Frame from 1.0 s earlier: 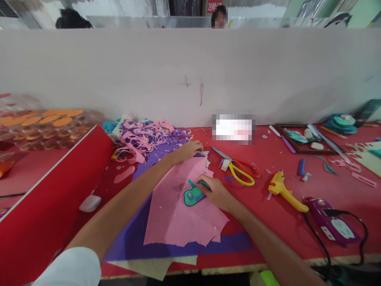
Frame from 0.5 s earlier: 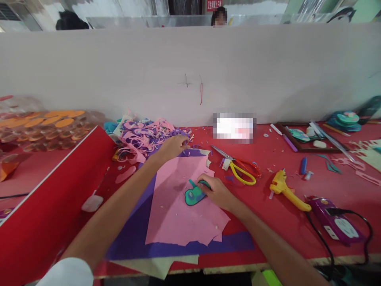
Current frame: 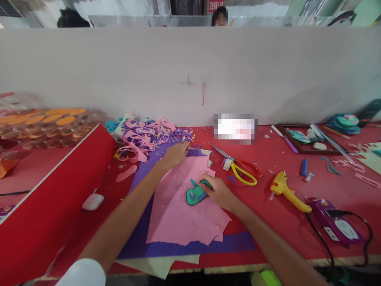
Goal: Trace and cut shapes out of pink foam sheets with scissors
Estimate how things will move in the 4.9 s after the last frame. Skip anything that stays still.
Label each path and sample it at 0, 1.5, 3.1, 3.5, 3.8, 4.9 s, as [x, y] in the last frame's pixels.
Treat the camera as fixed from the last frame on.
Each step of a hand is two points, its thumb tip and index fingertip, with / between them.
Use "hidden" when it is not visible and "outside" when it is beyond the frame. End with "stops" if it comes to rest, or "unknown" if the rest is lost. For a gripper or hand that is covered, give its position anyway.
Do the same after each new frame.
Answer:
teal shape template: [197, 194] [201, 164] [198, 164] stops
left hand: [184, 151]/[187, 151] [198, 169]/[207, 158] [194, 167]/[199, 161] unknown
right hand: [199, 184]/[199, 187] [231, 156]/[225, 154] [201, 177]/[197, 174] [198, 179]/[195, 169] [201, 178]/[195, 170] [204, 176]/[202, 177]

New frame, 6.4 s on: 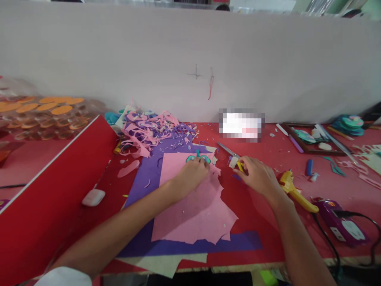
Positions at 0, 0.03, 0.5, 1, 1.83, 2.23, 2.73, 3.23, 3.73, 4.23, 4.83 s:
thin pink tracing pen: hidden hidden hidden hidden [241, 166] [221, 143] [214, 159] [227, 152] [211, 145] [209, 148] [209, 148]
right hand: [239, 167]/[241, 164] [239, 169]/[241, 165] [252, 167]/[247, 162] [246, 168]/[245, 168] [237, 167]/[233, 161] [224, 149]/[214, 146] [211, 156]/[207, 155] [230, 150]/[224, 149] [207, 141]/[210, 147] [205, 145]/[206, 149] [204, 146]/[205, 150]

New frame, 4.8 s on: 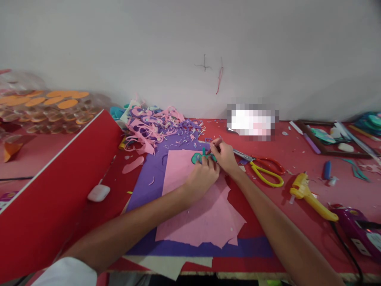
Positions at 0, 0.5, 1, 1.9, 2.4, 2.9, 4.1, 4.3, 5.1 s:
thin pink tracing pen: [215, 146] [217, 145] [219, 147] [221, 150] [223, 150] [223, 151] [225, 151] [224, 151] [221, 153]
right hand: [211, 144]/[212, 148] [214, 142]/[215, 147] [214, 145]/[215, 149] [218, 146]/[219, 153] [219, 147]/[220, 152] [220, 150]/[221, 155] [220, 150]/[223, 157] [220, 151]/[223, 157] [214, 154]/[218, 160]

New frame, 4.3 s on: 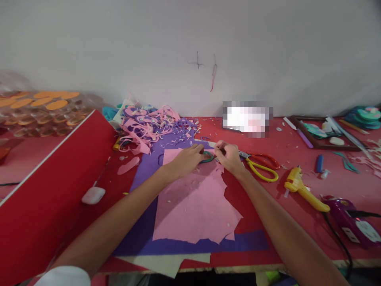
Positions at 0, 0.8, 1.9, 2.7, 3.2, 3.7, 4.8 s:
thin pink tracing pen: [220, 149] [216, 151] [216, 151] [222, 149] [215, 138] [206, 143] [203, 144]
left hand: [200, 164]/[210, 159] [200, 166]/[207, 161] [201, 166]/[206, 161] [200, 162]/[209, 159] [204, 168]/[206, 164] [203, 169]/[204, 167] [203, 169]/[201, 164]
right hand: [215, 149]/[219, 155] [210, 151]/[213, 158] [209, 151]/[211, 158] [216, 147]/[218, 153] [211, 135]/[210, 140] [201, 141]/[202, 146] [197, 143]/[200, 149]

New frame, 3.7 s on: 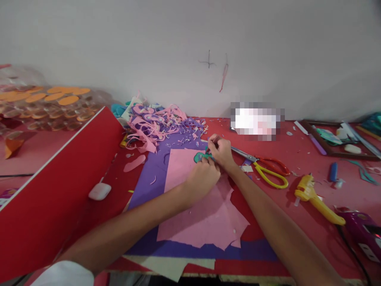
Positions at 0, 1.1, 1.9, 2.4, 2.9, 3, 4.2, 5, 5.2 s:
thin pink tracing pen: [213, 145] [210, 145] [209, 146] [207, 146] [206, 146] [206, 146] [201, 148] [200, 150] [205, 139]
left hand: [209, 170]/[209, 168] [209, 171]/[207, 166] [218, 183]/[210, 163] [226, 190]/[211, 162] [223, 191]/[210, 160] [223, 191]/[210, 161] [221, 190]/[210, 163] [222, 190]/[210, 162] [217, 186]/[211, 163]
right hand: [208, 142]/[209, 147] [204, 144]/[206, 150] [204, 143]/[206, 150] [201, 143]/[203, 150] [199, 144]/[200, 150] [198, 144]/[199, 150] [192, 147]/[196, 154] [190, 148]/[196, 156] [199, 138]/[202, 145]

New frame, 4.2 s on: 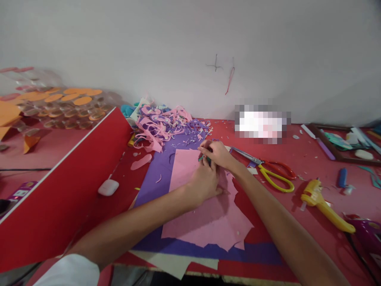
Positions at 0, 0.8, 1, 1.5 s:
thin pink tracing pen: [207, 149] [205, 150] [211, 140] [224, 160]
left hand: [226, 191]/[215, 163] [227, 191]/[215, 163] [222, 187]/[216, 164] [198, 158]/[210, 163]
right hand: [197, 147]/[202, 154] [196, 149]/[201, 156] [205, 138]/[207, 146] [219, 159]/[217, 161]

